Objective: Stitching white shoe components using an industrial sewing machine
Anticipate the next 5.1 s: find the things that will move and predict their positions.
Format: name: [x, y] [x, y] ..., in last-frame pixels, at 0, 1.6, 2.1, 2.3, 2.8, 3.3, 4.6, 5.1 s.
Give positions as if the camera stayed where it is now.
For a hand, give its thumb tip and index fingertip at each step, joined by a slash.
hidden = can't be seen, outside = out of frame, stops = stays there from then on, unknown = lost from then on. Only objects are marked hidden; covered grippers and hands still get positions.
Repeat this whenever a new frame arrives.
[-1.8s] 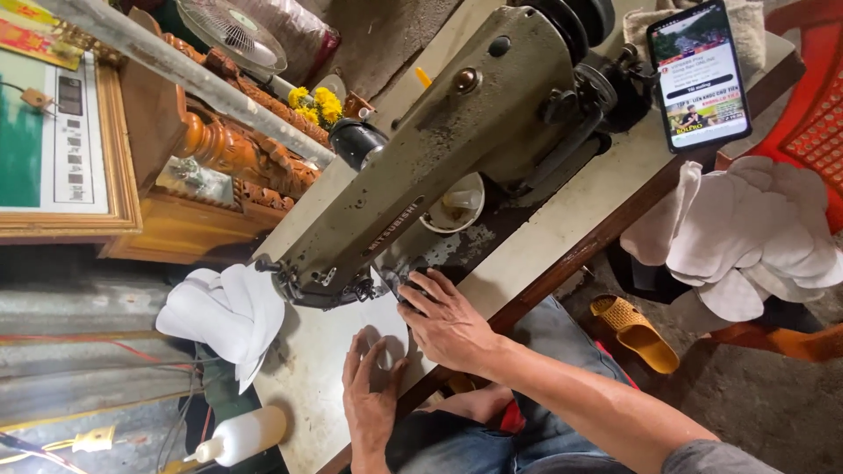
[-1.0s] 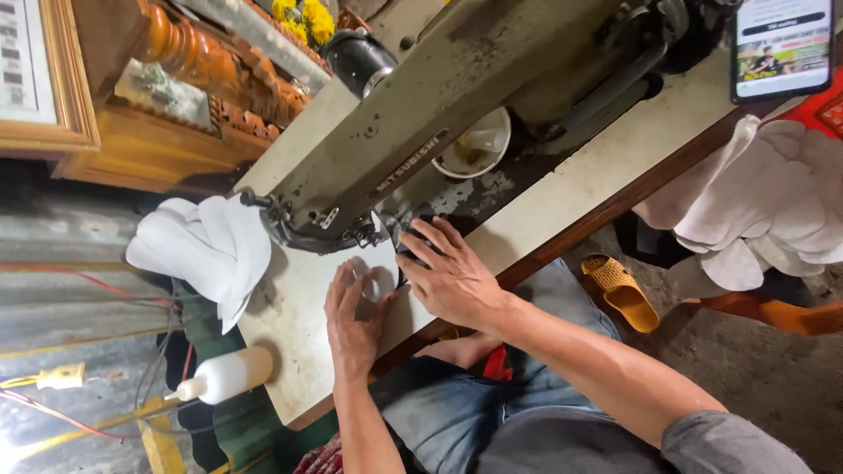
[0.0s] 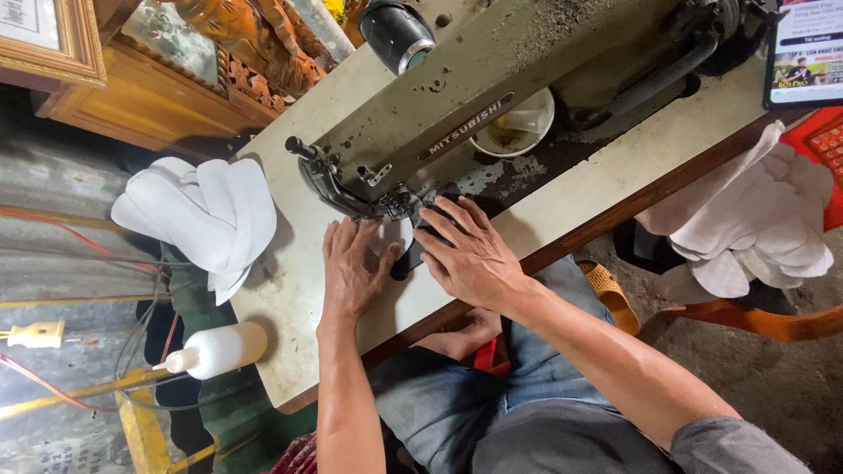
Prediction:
white fabric insole: [393, 233] [398, 236] [401, 240] [408, 249] [425, 271] [422, 262] hidden hidden
white fabric insole: hidden [810, 217] [810, 217] [810, 217] hidden hidden [744, 212] [743, 210]
right hand: [424, 254]/[417, 236] [436, 264]/[429, 238] [437, 262]/[431, 237] [440, 261]/[435, 241] [452, 249]/[433, 240] [450, 242]/[434, 237] [675, 254]/[695, 238] [679, 243]/[691, 238]

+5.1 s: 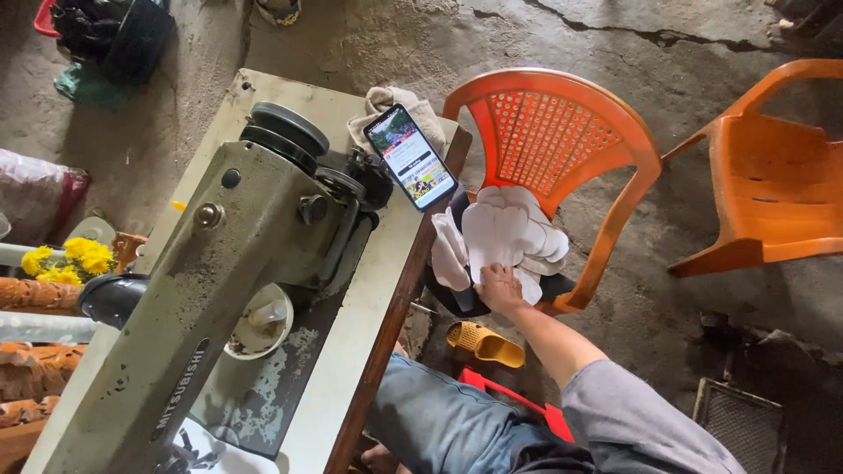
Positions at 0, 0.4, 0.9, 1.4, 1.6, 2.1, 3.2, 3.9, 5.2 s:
white fabric insole: [490, 241] [491, 240] [425, 384] [421, 409] [424, 401] outside outside outside outside
right hand: [475, 285]/[481, 275] [497, 259]/[497, 255] [456, 397]/[451, 389] [445, 449]/[415, 427] [448, 428]/[414, 413] outside outside [285, 472]/outside outside

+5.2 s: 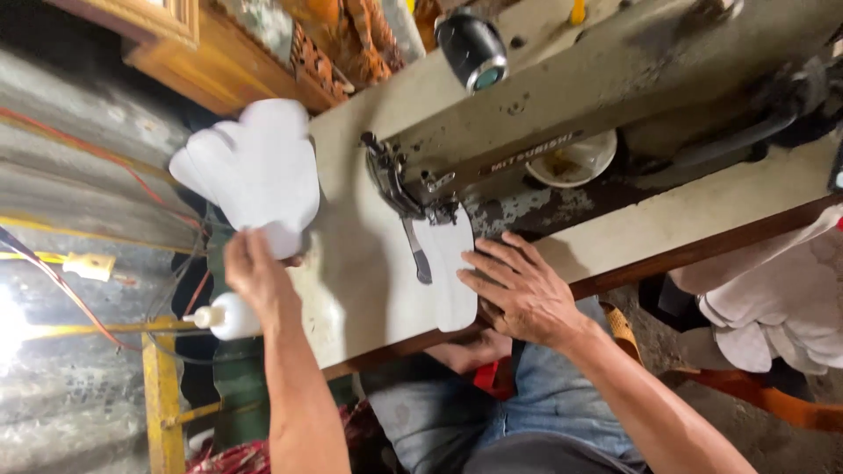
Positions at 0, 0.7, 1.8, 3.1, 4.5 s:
white fabric insole: [273, 178] [280, 197] stops
white fabric insole: [445, 261] [449, 255] [450, 250] [445, 239] [434, 223]
left hand: [262, 231]/[257, 231] [442, 305]/[426, 270] [446, 298]/[428, 266] [447, 279]/[417, 222] [435, 251]/[415, 214]
right hand: [480, 295]/[461, 276] [465, 326]/[462, 267] [463, 305]/[464, 246] [458, 270]/[460, 240] [453, 271]/[455, 236]

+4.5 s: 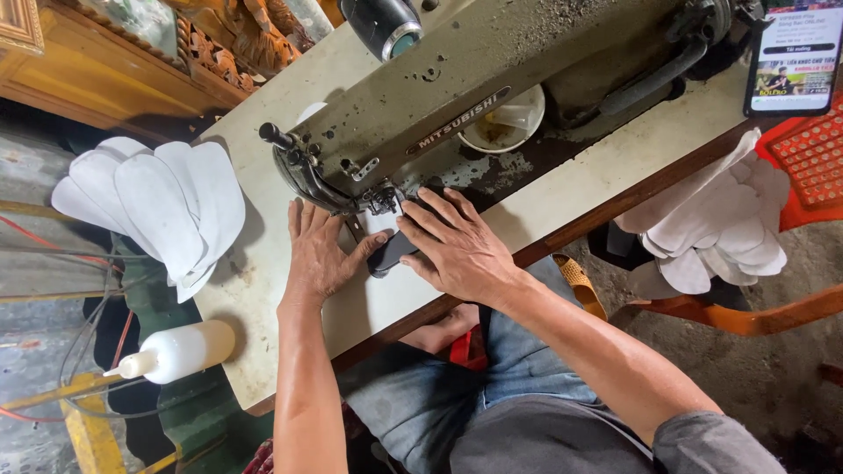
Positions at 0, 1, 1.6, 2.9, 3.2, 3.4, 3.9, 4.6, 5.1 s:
white fabric insole: [373, 211] [316, 228] [398, 262] [403, 258] [405, 253] [402, 245] [395, 241] [397, 237] [388, 230]
left hand: [381, 239]/[354, 204] [376, 255]/[341, 231] [454, 324]/[424, 288] [373, 383]/[360, 377] unknown
right hand: [401, 259]/[396, 221] [404, 261]/[398, 218] [422, 245]/[408, 218] [423, 241]/[412, 225] [421, 239]/[414, 227] [417, 240]/[414, 226] [417, 244]/[414, 224] [430, 249]/[421, 237] [425, 242]/[414, 226]

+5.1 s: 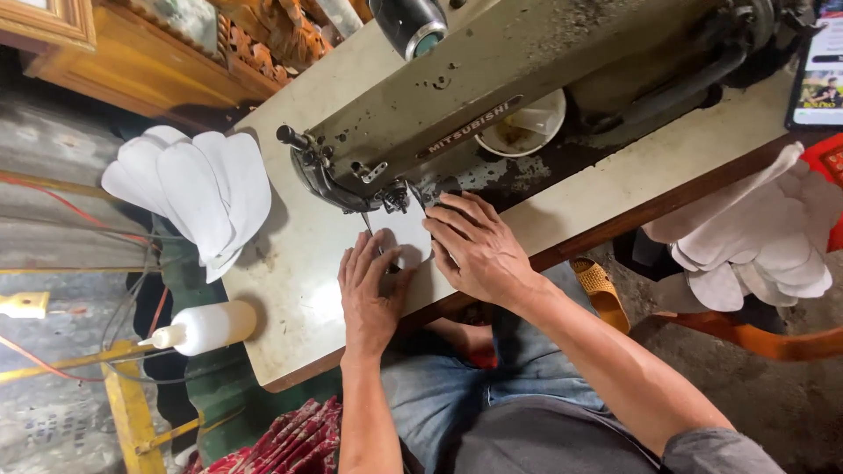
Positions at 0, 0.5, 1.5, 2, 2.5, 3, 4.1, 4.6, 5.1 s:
white fabric insole: [400, 230] [396, 222] [378, 209] [365, 208] [333, 222] [349, 253] [392, 227] [404, 252] [400, 249]
left hand: [414, 266]/[397, 249] [402, 257]/[376, 224] [394, 234]/[371, 202] [397, 240]/[368, 211] [406, 256]/[369, 228] [408, 267]/[380, 242] [451, 292]/[436, 272] [416, 316]/[414, 299] [406, 299]/[400, 280]
right hand: [434, 244]/[424, 228] [427, 244]/[420, 224] [410, 265]/[408, 224] [409, 268]/[408, 224] [410, 269]/[406, 227] [412, 264]/[408, 228] [434, 254]/[427, 234] [436, 245]/[427, 230] [430, 252]/[421, 233]

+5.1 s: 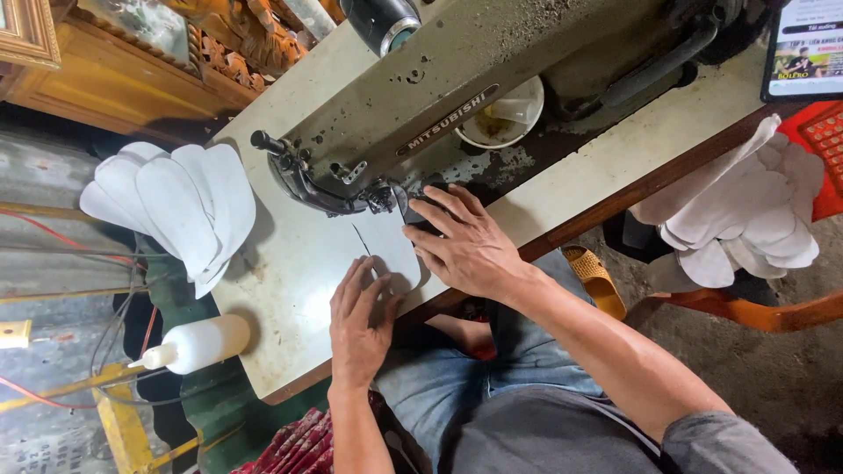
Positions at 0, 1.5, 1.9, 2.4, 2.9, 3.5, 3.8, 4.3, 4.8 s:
white fabric insole: [387, 248] [374, 227] [370, 221] [361, 214] [308, 212] [331, 258] [367, 263] [387, 270] [394, 270]
left hand: [397, 297]/[390, 279] [383, 255]/[364, 232] [379, 246]/[361, 217] [380, 235]/[359, 214] [385, 237]/[363, 213] [396, 254]/[366, 231] [394, 281]/[368, 251] [425, 329]/[408, 296] [432, 332]/[403, 295]
right hand: [418, 248]/[407, 229] [410, 249]/[398, 230] [407, 250]/[396, 229] [409, 251]/[394, 225] [406, 250]/[390, 223] [409, 250]/[392, 223] [412, 248]/[395, 223] [412, 248]/[397, 229] [413, 247]/[398, 232]

